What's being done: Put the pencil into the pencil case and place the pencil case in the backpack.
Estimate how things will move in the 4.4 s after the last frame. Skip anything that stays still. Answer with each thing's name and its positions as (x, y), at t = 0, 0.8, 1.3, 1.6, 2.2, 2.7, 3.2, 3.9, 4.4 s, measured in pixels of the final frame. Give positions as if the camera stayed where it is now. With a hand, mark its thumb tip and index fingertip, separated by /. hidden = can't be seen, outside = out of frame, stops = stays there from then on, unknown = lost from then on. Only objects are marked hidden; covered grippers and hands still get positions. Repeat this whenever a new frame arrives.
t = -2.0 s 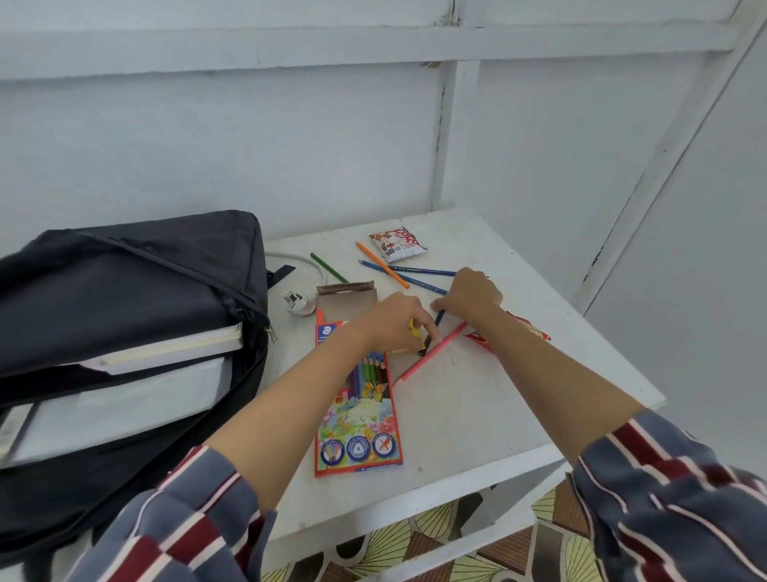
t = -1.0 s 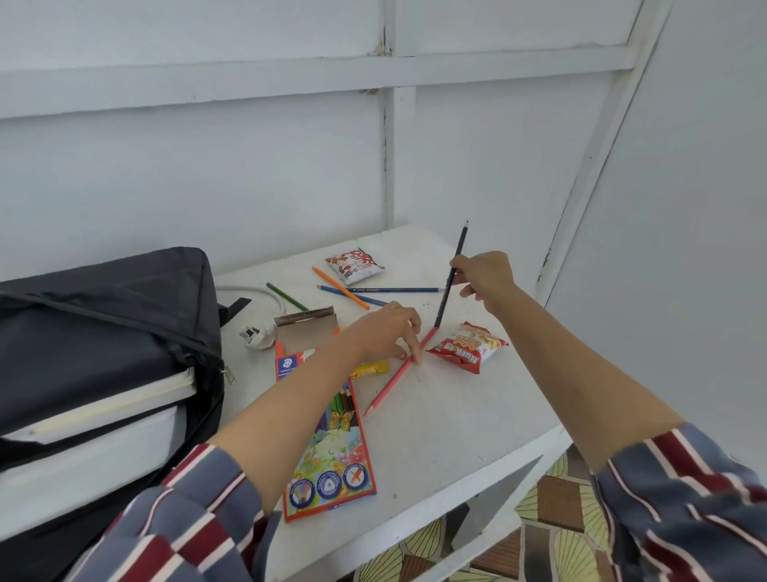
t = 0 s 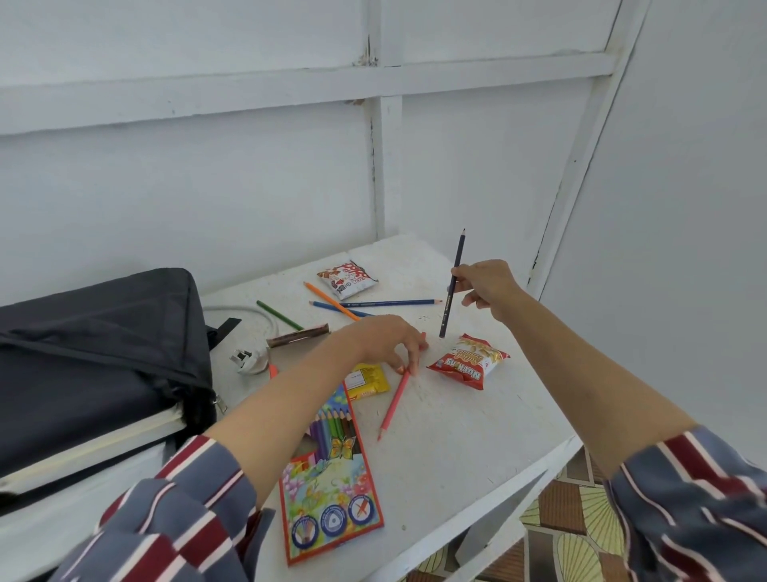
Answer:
black pencil: (453, 283) (464, 252) (435, 245) (362, 282) (324, 291) (330, 286) (329, 327) (337, 349) (336, 351)
pink-red pencil: (399, 391) (422, 324) (366, 258) (284, 296) (290, 315) (291, 305) (297, 313) (300, 324) (299, 324)
left hand: (403, 366)/(419, 368) (401, 324)/(409, 321) (344, 287)/(367, 278) (281, 311)/(293, 286) (286, 324)/(298, 304) (291, 313)/(298, 293) (299, 321)/(305, 302) (297, 328)/(307, 308) (297, 330)/(305, 311)
right hand: (454, 272)/(456, 283) (468, 242)/(464, 233) (439, 243)/(432, 227) (360, 291)/(353, 269) (313, 306)/(309, 282) (323, 300)/(317, 275) (319, 338)/(309, 301) (316, 336)/(312, 306) (321, 343)/(318, 306)

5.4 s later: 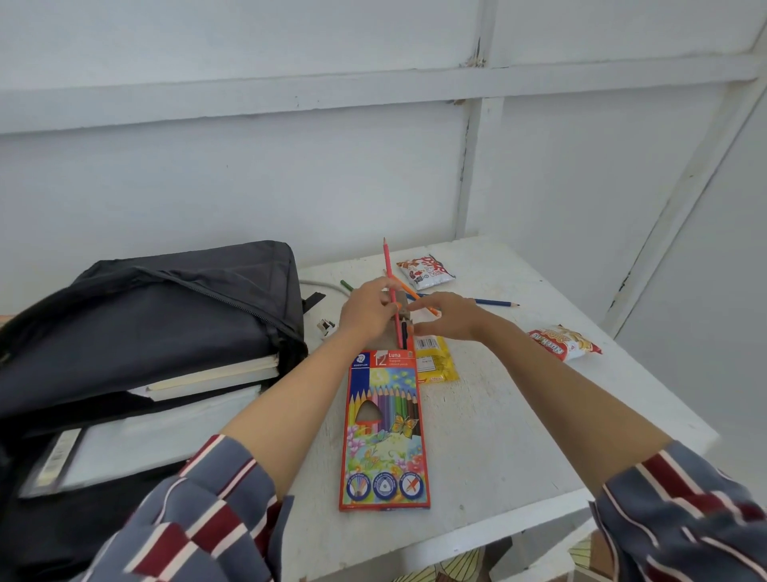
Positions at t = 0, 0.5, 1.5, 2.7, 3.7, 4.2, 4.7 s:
pink-red pencil: (393, 293) (393, 322) (399, 341) stops
orange pencil: (412, 294) (412, 294) (412, 294) (413, 283) (479, 268) (454, 264) (381, 282)
blue pencil: (397, 293) (397, 293) (397, 293) (397, 293) (441, 318) (408, 262) (361, 273)
left hand: (397, 302)/(403, 287) (396, 307)/(401, 303) (405, 341)/(401, 335) (385, 277)/(386, 275) (431, 292)/(425, 293) (413, 255)/(408, 266) (355, 268)/(368, 255)
right hand: (404, 327)/(402, 306) (403, 337)/(397, 312) (400, 347)/(396, 314) (412, 290)/(409, 277) (460, 283)/(458, 272) (439, 277)/(427, 250) (387, 288)/(383, 252)

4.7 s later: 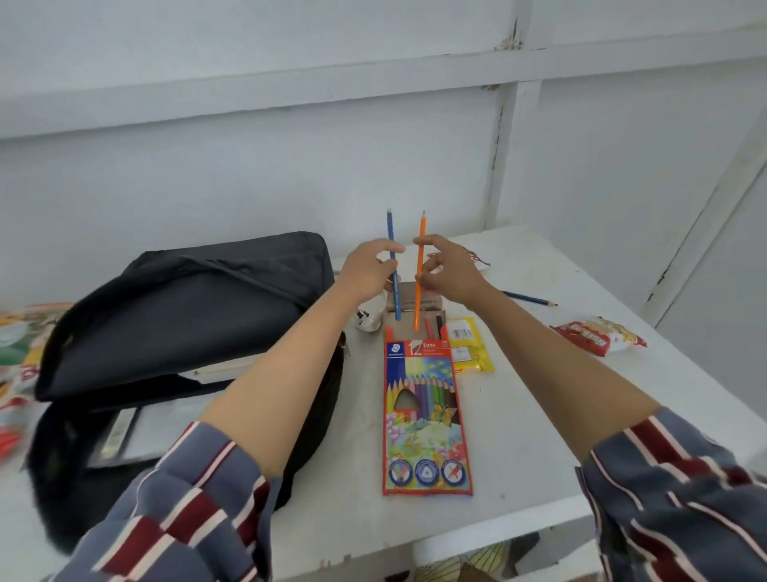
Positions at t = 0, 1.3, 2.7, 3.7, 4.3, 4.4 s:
orange pencil: (419, 271) (430, 317) (434, 325) stops
blue pencil: (393, 264) (410, 275) (426, 307) (427, 325) stops
left hand: (388, 259)/(400, 246) (409, 284)/(418, 261) (430, 328)/(431, 298) (428, 331)/(426, 322) (408, 290)/(414, 293) (402, 277)/(408, 278)
right hand: (420, 279)/(415, 243) (427, 320)/(423, 318) (434, 319)/(426, 303) (428, 317)/(424, 303) (442, 311)/(437, 292) (456, 303)/(448, 286)

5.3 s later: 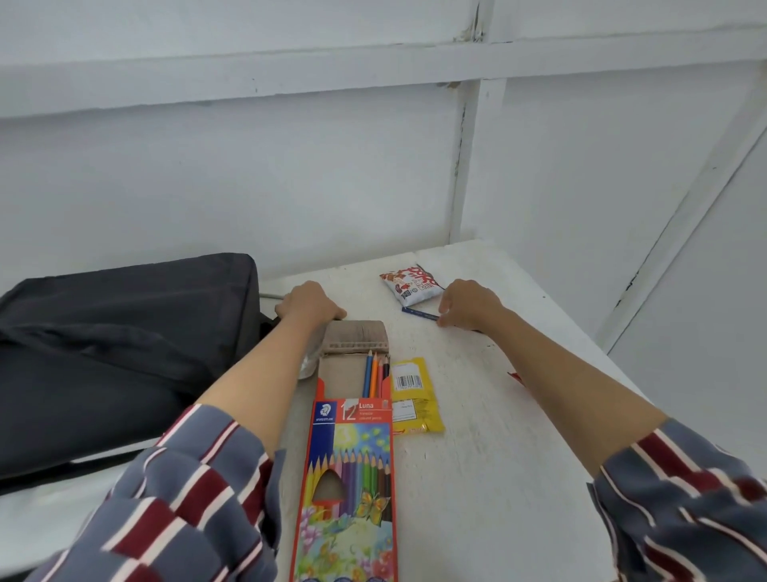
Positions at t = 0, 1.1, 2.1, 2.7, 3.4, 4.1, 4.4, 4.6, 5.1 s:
dark blue pencil: (436, 318) (430, 316) (445, 317) (446, 315) (421, 304) (345, 334) (338, 307) (339, 317) (347, 343)
green pencil: hidden (343, 303) (345, 302) (342, 302) (338, 250) (303, 273) (301, 292) (306, 306) (320, 325)
left hand: (342, 312)/(319, 309) (355, 314)/(344, 301) (341, 315)/(346, 305) (337, 311)/(346, 301) (337, 243)/(340, 227) (313, 273)/(315, 235) (309, 293)/(314, 254) (315, 310)/(319, 272) (327, 328)/(325, 296)
right hand: (439, 320)/(444, 307) (430, 319)/(434, 311) (432, 318)/(438, 309) (431, 317)/(438, 309) (408, 284)/(401, 273) (381, 301)/(373, 277) (367, 285)/(371, 294) (363, 297)/(381, 265) (357, 332)/(360, 299)

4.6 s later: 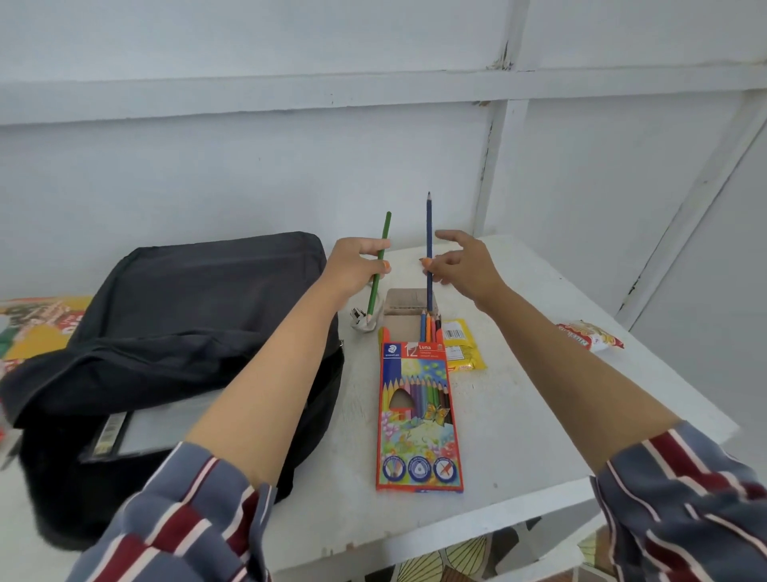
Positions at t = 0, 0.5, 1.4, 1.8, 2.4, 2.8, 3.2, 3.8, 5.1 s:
dark blue pencil: (429, 253) (420, 286) (420, 310) (421, 312) (420, 334) stops
green pencil: (379, 266) (383, 287) (388, 285) (390, 275) (387, 275) (386, 275) (384, 278) (396, 283) (406, 314)
left hand: (388, 267)/(389, 240) (391, 287)/(386, 264) (383, 297)/(393, 275) (390, 292)/(397, 264) (388, 290)/(392, 263) (388, 290)/(390, 265) (386, 290)/(388, 266) (395, 292)/(402, 272) (382, 320)/(396, 299)
right hand: (425, 259)/(435, 237) (412, 294)/(413, 268) (412, 319)/(411, 308) (409, 319)/(406, 308) (410, 318)/(407, 316) (433, 312)/(411, 314) (431, 321)/(411, 324) (406, 293)/(397, 290) (399, 322)/(398, 296)

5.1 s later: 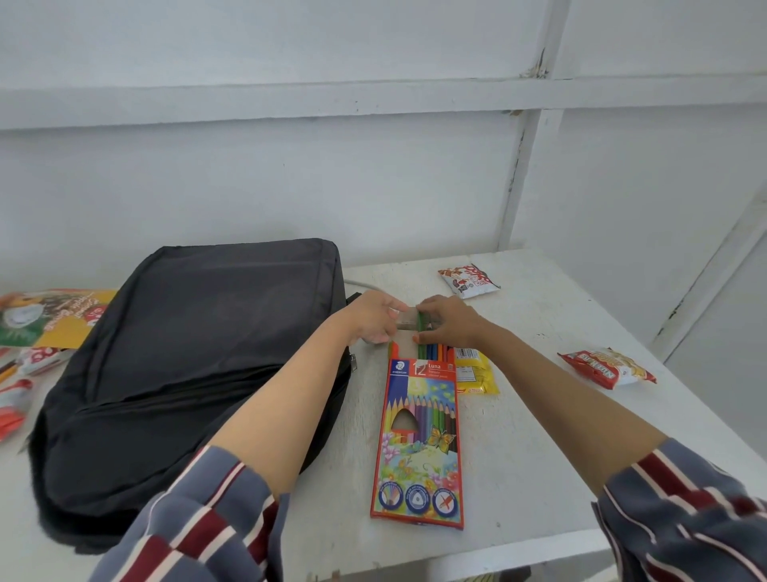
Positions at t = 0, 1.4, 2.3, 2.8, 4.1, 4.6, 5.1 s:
orange pencil: hidden hidden (502, 327) (530, 339) hidden hidden hidden
blue pencil: hidden hidden (496, 326) (525, 338) hidden hidden hidden
dark blue pencil: (422, 350) hidden (492, 327) (524, 339) hidden hidden hidden
green pencil: (418, 329) (425, 346) (484, 326) (515, 338) hidden hidden hidden
colored pencil box: (419, 427) (420, 424) (499, 415) (542, 415) (531, 397) hidden hidden
left hand: (392, 334)/(409, 312) (399, 364)/(409, 341) (454, 346)/(464, 322) (493, 360)/(490, 337) (176, 350)/(175, 350) outside outside
right hand: (410, 336)/(411, 309) (425, 346)/(427, 327) (516, 347)/(507, 325) (542, 355)/(536, 349) (271, 324)/(258, 305) (2, 396)/outside (43, 372)/(27, 369)

